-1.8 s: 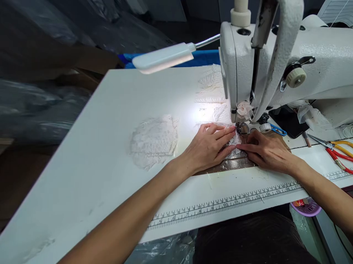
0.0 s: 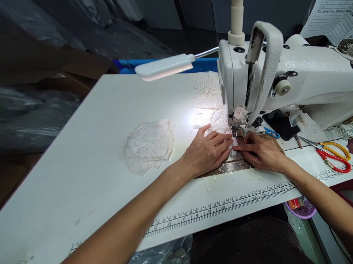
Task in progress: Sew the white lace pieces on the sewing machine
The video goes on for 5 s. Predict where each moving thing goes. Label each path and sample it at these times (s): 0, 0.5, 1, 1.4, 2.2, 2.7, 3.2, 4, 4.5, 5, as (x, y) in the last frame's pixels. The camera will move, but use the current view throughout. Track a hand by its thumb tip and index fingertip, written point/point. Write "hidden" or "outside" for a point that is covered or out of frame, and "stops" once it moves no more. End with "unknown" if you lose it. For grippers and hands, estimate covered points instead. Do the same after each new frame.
white lace piece: (224, 131) (222, 128) (221, 126) (221, 123) (220, 124) (220, 126) (222, 125) (221, 125) (219, 123) (218, 121)
left hand: (230, 146)/(234, 143) (229, 144)/(233, 139) (232, 140)/(232, 134) (230, 138)/(230, 133) (231, 138)/(232, 139) (232, 141)/(232, 144) (233, 141)/(234, 144) (230, 148)/(234, 146) (229, 148)/(233, 141) (229, 149)/(233, 137)
right hand: (242, 152)/(231, 148) (241, 149)/(231, 144) (242, 147)/(234, 141) (245, 144)/(235, 139) (240, 149)/(233, 142) (243, 152)/(233, 145) (248, 142)/(237, 139) (242, 149)/(234, 143) (240, 146)/(235, 141) (245, 126)/(247, 138)

